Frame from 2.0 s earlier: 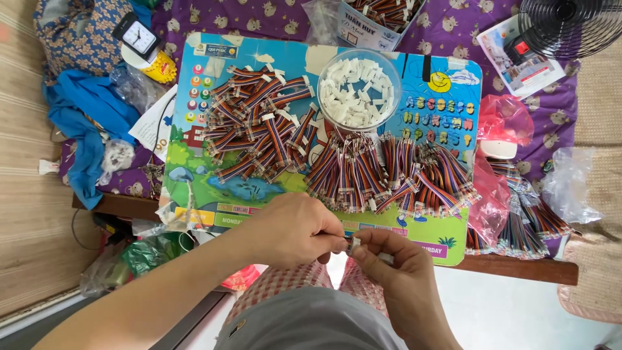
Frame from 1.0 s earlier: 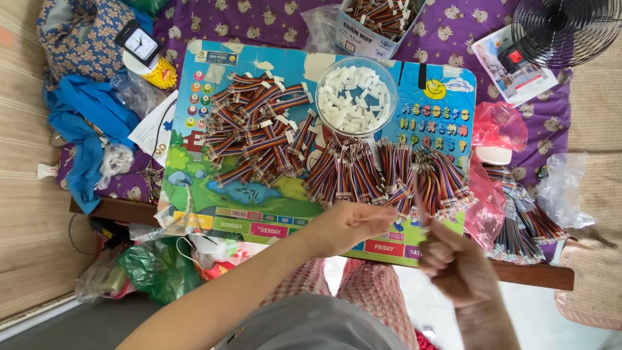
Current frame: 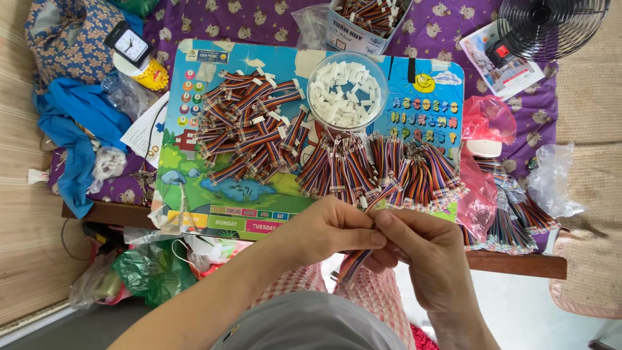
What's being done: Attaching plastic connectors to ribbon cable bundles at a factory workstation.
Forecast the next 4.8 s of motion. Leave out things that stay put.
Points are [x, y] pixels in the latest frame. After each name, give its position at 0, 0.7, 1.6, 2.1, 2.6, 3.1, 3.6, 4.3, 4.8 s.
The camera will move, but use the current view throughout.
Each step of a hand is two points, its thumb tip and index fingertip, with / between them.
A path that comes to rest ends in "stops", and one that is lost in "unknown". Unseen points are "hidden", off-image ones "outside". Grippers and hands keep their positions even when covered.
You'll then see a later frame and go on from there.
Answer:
multicolored ribbon cable: [356, 259] [355, 246] [353, 253] [350, 254] [351, 254] [351, 248] [341, 234] hidden hidden
multicolored ribbon cable: hidden hidden hidden hidden hidden hidden hidden [383, 198] [374, 225]
white plastic connector: hidden [376, 238] [370, 253] [370, 254] [368, 255] [364, 251] [360, 240] hidden hidden
left hand: [383, 241]/[392, 249] [363, 249]/[358, 266] [358, 260]/[350, 273] [355, 262]/[347, 269] [355, 262]/[345, 267] [355, 253]/[343, 260] [347, 239]/[332, 257] [328, 177]/[332, 164] [370, 230]/[377, 225]
right hand: [382, 216]/[371, 213] [378, 241]/[363, 226] [375, 261]/[364, 241] [377, 263]/[368, 244] [374, 263]/[366, 248] [364, 259]/[362, 247] [358, 245]/[355, 237] [367, 207]/[372, 214] [387, 230]/[385, 251]

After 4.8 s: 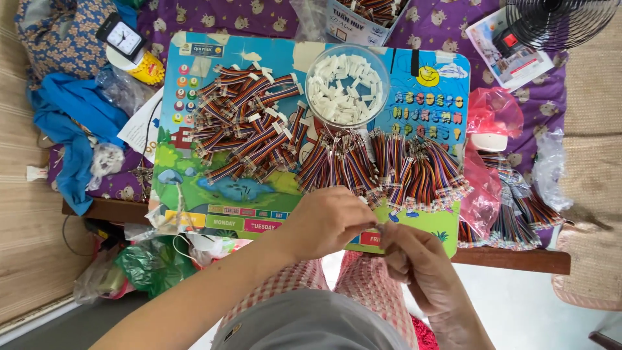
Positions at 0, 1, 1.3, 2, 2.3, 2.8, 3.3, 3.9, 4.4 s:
multicolored ribbon cable: [375, 225] [363, 213] [360, 215] [358, 272] [354, 275] [355, 266] [351, 277] [358, 228] [355, 252]
white plastic connector: hidden hidden hidden hidden hidden hidden hidden [384, 232] [370, 252]
left hand: [370, 229]/[378, 224] [373, 212]/[385, 221] [372, 214]/[383, 222] [380, 262]/[386, 269] [380, 268]/[385, 278] [380, 260]/[386, 271] [374, 270]/[380, 278] [360, 229]/[363, 245] [362, 261]/[367, 270]
right hand: [388, 229]/[386, 251] [363, 252]/[370, 274] [357, 253]/[359, 274] [385, 229]/[365, 229] [386, 237]/[358, 226] [393, 233]/[398, 264] [380, 236]/[364, 232] [392, 239]/[381, 206] [369, 273]/[364, 245]

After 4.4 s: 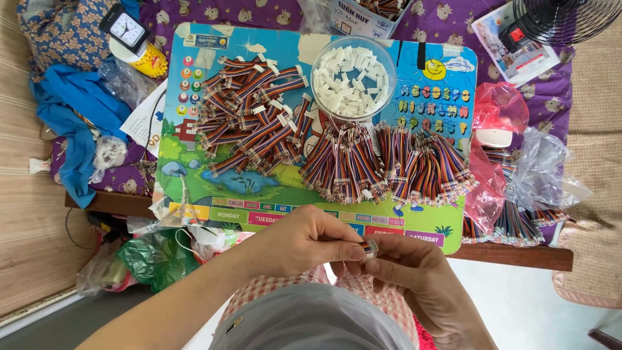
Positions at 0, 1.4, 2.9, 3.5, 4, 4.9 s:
multicolored ribbon cable: [358, 247] [353, 249] [339, 239] [351, 220] [337, 194] hidden
white plastic connector: [372, 247] [369, 250] [359, 240] [366, 225] [354, 198] hidden
left hand: [364, 256]/[369, 264] [357, 258]/[347, 264] [348, 226]/[336, 245] [356, 223]/[333, 244] [346, 199]/[314, 210] [271, 166]/[274, 158]
right hand: [371, 268]/[366, 241] [373, 258]/[366, 241] [363, 246]/[359, 231] [365, 235]/[362, 223] [355, 206]/[348, 202] [328, 101]/[346, 114]

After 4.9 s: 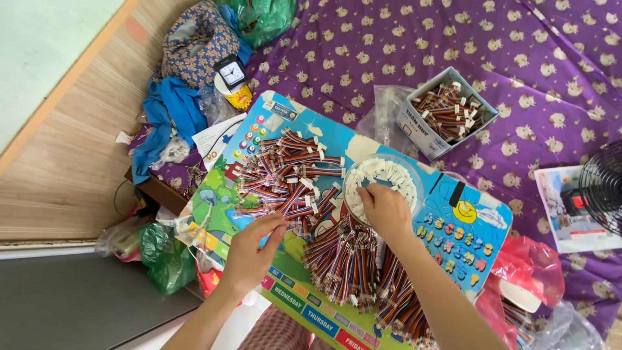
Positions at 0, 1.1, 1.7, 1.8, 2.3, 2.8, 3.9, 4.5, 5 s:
multicolored ribbon cable: hidden [340, 265] [361, 246] [363, 257] [363, 268] [339, 302] [332, 341] [329, 302] [336, 302]
handful of white plastic connectors: hidden [393, 206] [353, 295] [355, 303] [366, 327] outside [385, 342] [388, 326] [381, 341]
white plastic connector: hidden hidden hidden hidden hidden hidden hidden [374, 292] [356, 304]
left hand: [282, 230]/[290, 223] [338, 273]/[326, 282] [345, 270]/[351, 257] [343, 282]/[353, 263] [357, 302]/[372, 294] [358, 297]/[368, 304] [357, 338]/[358, 349] [347, 301]/[351, 314] [342, 311]/[333, 335]
right hand: [361, 190]/[372, 208] [401, 180]/[392, 183] [347, 262]/[333, 263] [345, 273]/[337, 281] [344, 299]/[336, 308] [381, 315]/[365, 304] [369, 302]/[347, 298] [380, 307]/[370, 283] [368, 301]/[353, 297]

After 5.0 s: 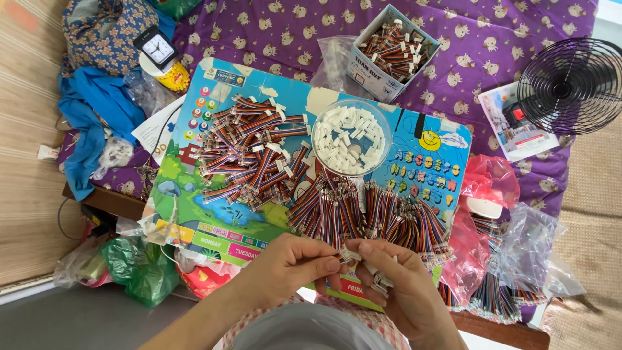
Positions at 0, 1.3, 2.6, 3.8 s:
multicolored ribbon cable: [332, 257] [321, 273] [330, 271] [335, 254]
white plastic connector: [352, 254] [353, 270] [346, 273] [348, 254]
left hand: [341, 263]/[337, 287] [344, 281]/[336, 291] [337, 281]/[329, 289] [340, 263]/[332, 283]
right hand: [363, 248]/[347, 248] [359, 277]/[352, 264] [350, 277]/[346, 265] [348, 262]/[348, 255]

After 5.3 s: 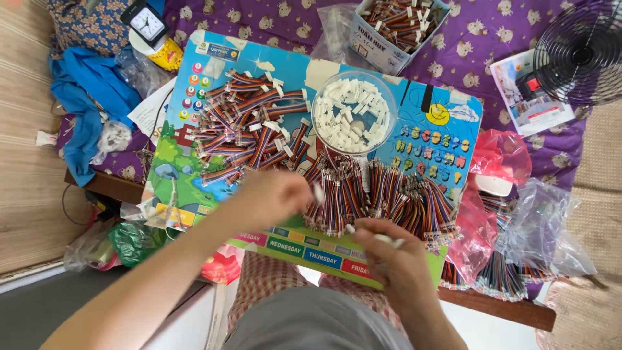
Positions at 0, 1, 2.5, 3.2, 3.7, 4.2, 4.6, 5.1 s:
multicolored ribbon cable: hidden [342, 208] [353, 248] [350, 256] [335, 259] stops
handful of white plastic connectors: [389, 241] [373, 253] [394, 256] [391, 268] [400, 272] [403, 273] [403, 270] [408, 273]
left hand: [307, 201]/[305, 209] [354, 234]/[364, 233] [361, 256]/[356, 274] [358, 264]/[360, 276] [354, 264]/[347, 277] [354, 261]/[344, 273] [352, 262]/[343, 272] [358, 266]/[344, 275]
right hand: [357, 239]/[355, 229] [351, 241]/[337, 250] [383, 231]/[373, 222] [367, 254]/[350, 240] [369, 260]/[358, 247] [373, 262]/[360, 244] [373, 261]/[364, 247] [376, 263]/[371, 254]

